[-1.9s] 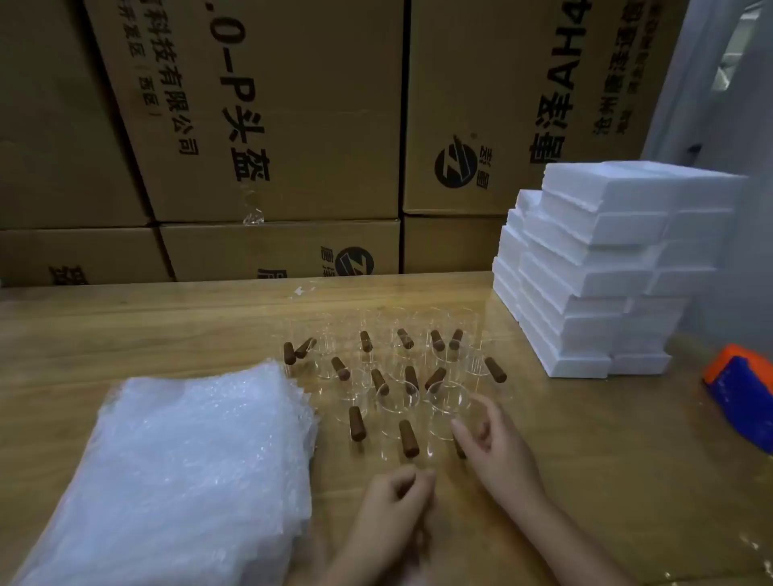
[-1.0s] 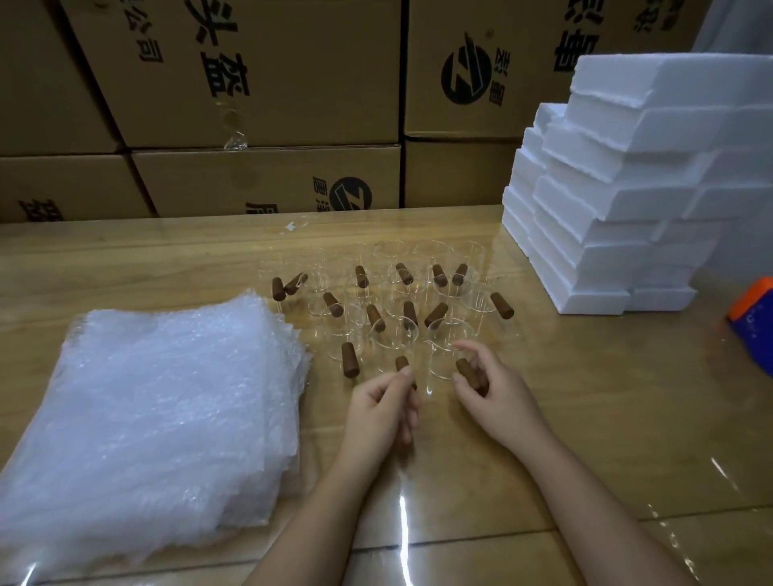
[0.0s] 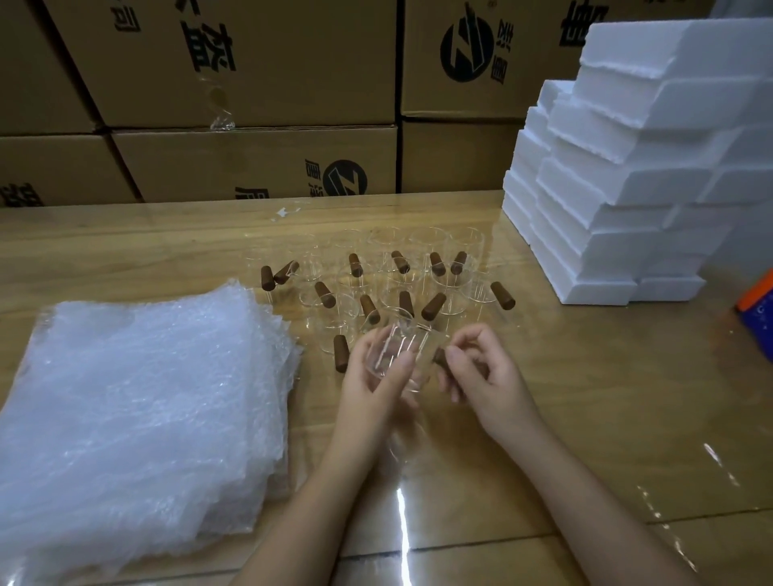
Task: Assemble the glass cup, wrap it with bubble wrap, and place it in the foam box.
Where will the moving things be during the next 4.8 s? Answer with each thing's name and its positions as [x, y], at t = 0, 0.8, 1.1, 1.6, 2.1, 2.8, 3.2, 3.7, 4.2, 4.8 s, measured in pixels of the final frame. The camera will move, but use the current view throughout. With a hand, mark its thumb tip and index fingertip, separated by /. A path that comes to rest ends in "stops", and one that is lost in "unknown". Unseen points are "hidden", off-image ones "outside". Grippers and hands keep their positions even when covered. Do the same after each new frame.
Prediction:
glass cup with wooden handle: [407, 354] [393, 316] [389, 316] [391, 316] [386, 324] [390, 321] [397, 318] [386, 333] [377, 351] [368, 350]
left hand: [414, 359]/[398, 328] [392, 319]/[387, 296] [388, 313]/[394, 290] [405, 318]/[387, 294] [399, 327]/[374, 311] [370, 309]/[361, 278] [363, 312]/[379, 292] [344, 314]/[362, 308] [335, 311]/[379, 322] [329, 315]/[376, 314]
right hand: [444, 352]/[449, 354] [421, 319]/[413, 350] [406, 337]/[424, 359] [423, 318]/[416, 366] [434, 327]/[433, 344] [418, 334]/[404, 358] [410, 339]/[423, 361] [397, 344]/[399, 381] [399, 339]/[394, 296] [385, 356]/[374, 317]

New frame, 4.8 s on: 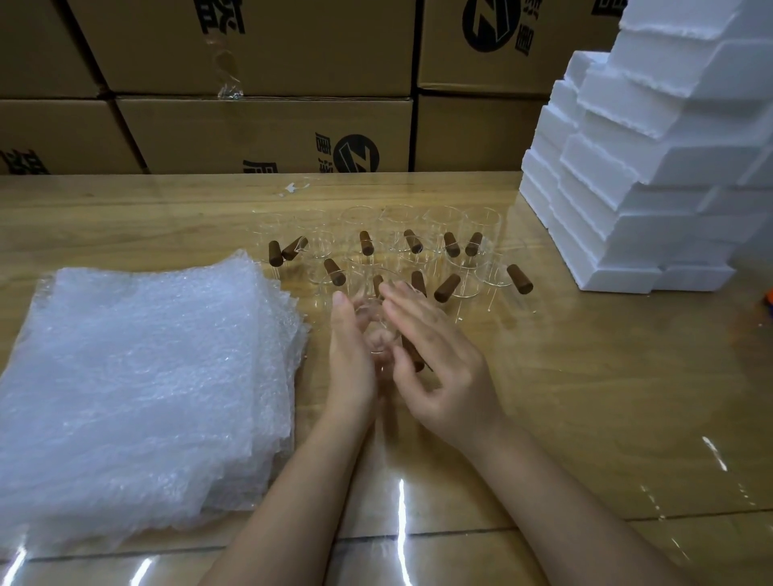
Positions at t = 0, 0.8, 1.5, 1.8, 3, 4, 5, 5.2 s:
glass cup with wooden handle: [379, 329] [387, 315] [383, 328] [409, 328] [425, 332] [417, 338] [416, 292] [415, 287]
left hand: [340, 291]/[388, 292] [347, 293]/[372, 296] [362, 288]/[366, 284] [405, 312]/[405, 295] [426, 314]/[432, 293] [392, 298]/[428, 323] [439, 323]/[388, 265] [431, 327]/[380, 266]
right hand: [398, 336]/[388, 294] [389, 332]/[408, 267] [394, 337]/[390, 282] [417, 324]/[413, 276] [442, 299]/[425, 296] [416, 329]/[417, 289] [430, 297]/[417, 264] [405, 314]/[433, 253]

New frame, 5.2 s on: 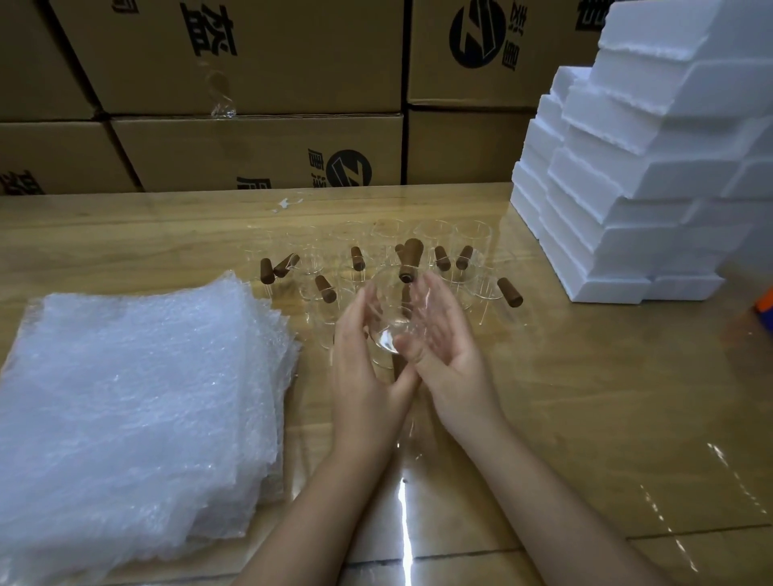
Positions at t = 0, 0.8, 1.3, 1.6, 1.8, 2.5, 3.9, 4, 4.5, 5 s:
glass cup with wooden handle: [401, 307] [381, 299] [406, 315] [412, 316] [410, 317] [378, 331] [436, 276] [443, 273] [486, 256] [476, 257]
bubble wrap bag: [133, 402] [133, 402] [133, 402] [133, 402] [133, 402] [133, 402] [103, 411] [109, 405] [355, 302] [360, 314]
left hand: [419, 345]/[367, 286] [406, 336]/[363, 283] [433, 351]/[382, 295] [420, 351]/[385, 283] [416, 351]/[383, 284] [394, 328]/[368, 294] [225, 330]/[207, 323] [191, 320]/[211, 304] [346, 364]/[379, 368] [415, 325]/[403, 348]
right hand: [390, 335]/[418, 273] [407, 326]/[385, 308] [447, 296]/[412, 281] [449, 292]/[391, 304] [449, 296]/[412, 307] [403, 319]/[406, 308] [475, 287]/[454, 323] [477, 286]/[456, 321] [494, 278]/[472, 311] [486, 283]/[461, 308]

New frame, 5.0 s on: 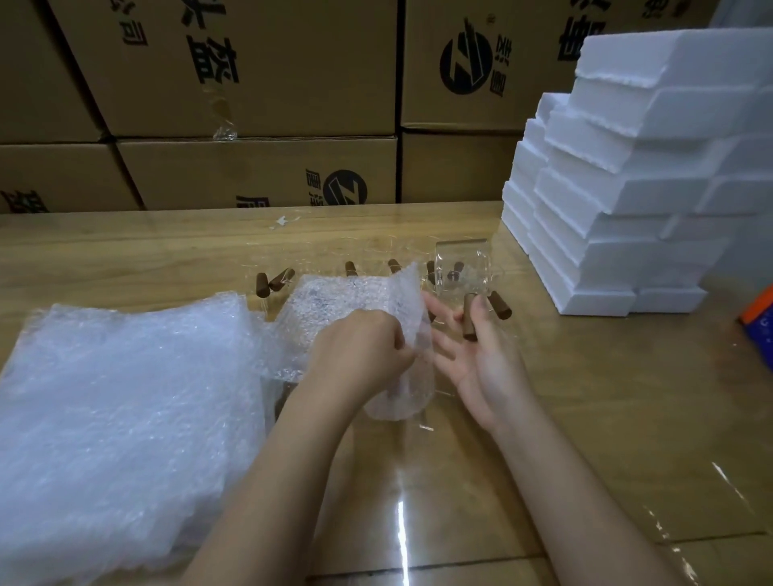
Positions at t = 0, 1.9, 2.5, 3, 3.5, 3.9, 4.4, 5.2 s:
glass cup with wooden handle: [463, 269] hidden [407, 327] [374, 354] [421, 359] [451, 340] [409, 328] [441, 343]
bubble wrap bag: [350, 324] [450, 328] [459, 348] [407, 335] [440, 410] [456, 384] [404, 343] [438, 339]
left hand: [405, 336]/[393, 359] [561, 461]/[526, 436] [397, 255]/[420, 267] [336, 280]/[374, 285] [434, 320]/[457, 334] [447, 346]/[434, 282] [403, 337]/[411, 282] [454, 399]/[447, 286]

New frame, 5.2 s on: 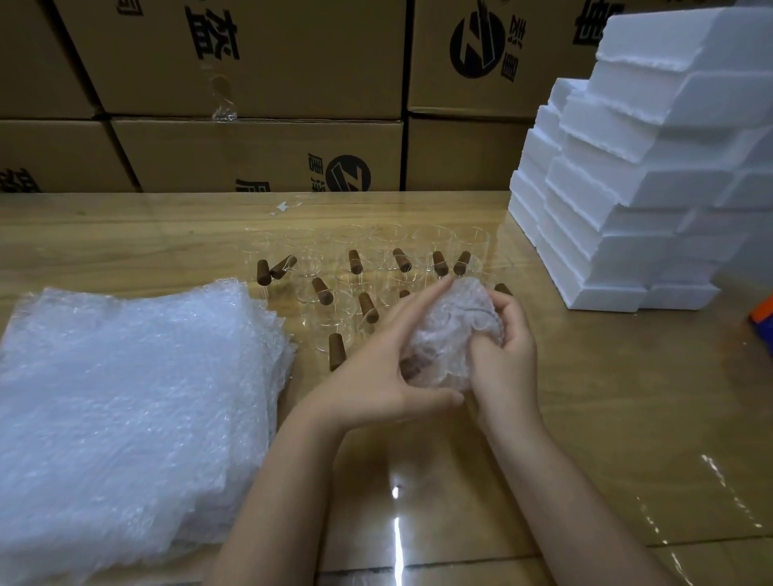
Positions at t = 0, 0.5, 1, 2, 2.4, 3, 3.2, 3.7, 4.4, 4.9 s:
glass cup with wooden handle: [452, 336] [441, 331] [417, 322] [432, 329] [462, 319] [431, 314] [434, 321] [432, 317] [451, 334] [417, 328]
bubble wrap bag: [452, 332] [441, 326] [417, 317] [433, 324] [460, 317] [429, 309] [434, 318] [432, 312] [456, 323] [417, 320]
left hand: [465, 394]/[460, 277] [450, 355]/[442, 272] [395, 322]/[398, 272] [401, 329]/[414, 288] [476, 327]/[392, 241] [408, 318]/[411, 314] [417, 329]/[416, 309] [410, 319]/[419, 279] [465, 371]/[456, 291] [447, 346]/[413, 286]
right hand: [466, 333]/[467, 294] [455, 326]/[456, 294] [416, 330]/[445, 290] [421, 338]/[450, 278] [471, 323]/[480, 285] [420, 328]/[445, 290] [426, 333]/[440, 293] [424, 330]/[442, 277] [423, 313]/[417, 308] [404, 341]/[399, 307]

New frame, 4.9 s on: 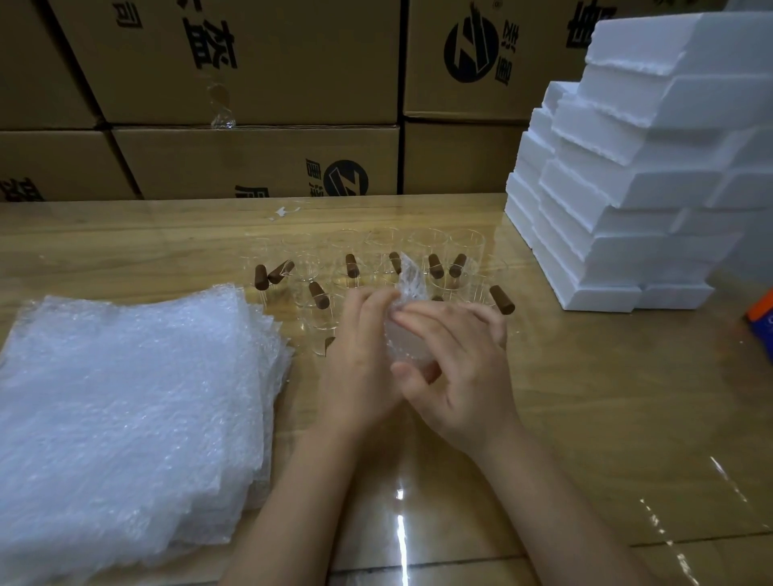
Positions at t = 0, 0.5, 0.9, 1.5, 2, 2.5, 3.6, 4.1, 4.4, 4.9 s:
glass cup with wooden handle: [408, 331] [408, 331] [407, 330] [401, 332] [390, 340] [372, 354] [340, 349] stops
bubble wrap bag: [408, 324] [409, 317] [407, 321] [401, 324] [391, 337] [374, 352] [343, 349] stops
white foam box tray: [672, 45] [672, 45] [672, 45] [672, 45] [672, 45] [688, 38] [512, 372] [437, 467] stops
glass cup with wooden handle: [381, 372] [381, 372] [381, 372] [381, 372] [381, 372] [381, 372] [381, 372] [381, 372] [381, 372] [384, 350]
left hand: [438, 349]/[404, 290] [423, 353]/[411, 295] [430, 350]/[409, 293] [427, 357]/[403, 305] [433, 351]/[392, 318] [398, 346]/[375, 317] [316, 322]/[343, 308] [298, 319]/[323, 304] [299, 325]/[321, 313] [312, 326]/[331, 318]
right hand: [395, 345]/[391, 311] [374, 362]/[385, 327] [390, 352]/[391, 342] [378, 363]/[392, 360] [447, 252]/[432, 266] [672, 15]/outside [582, 435]/[578, 416] [525, 469]/[505, 432] [380, 353]/[416, 339] [411, 356]/[411, 341]

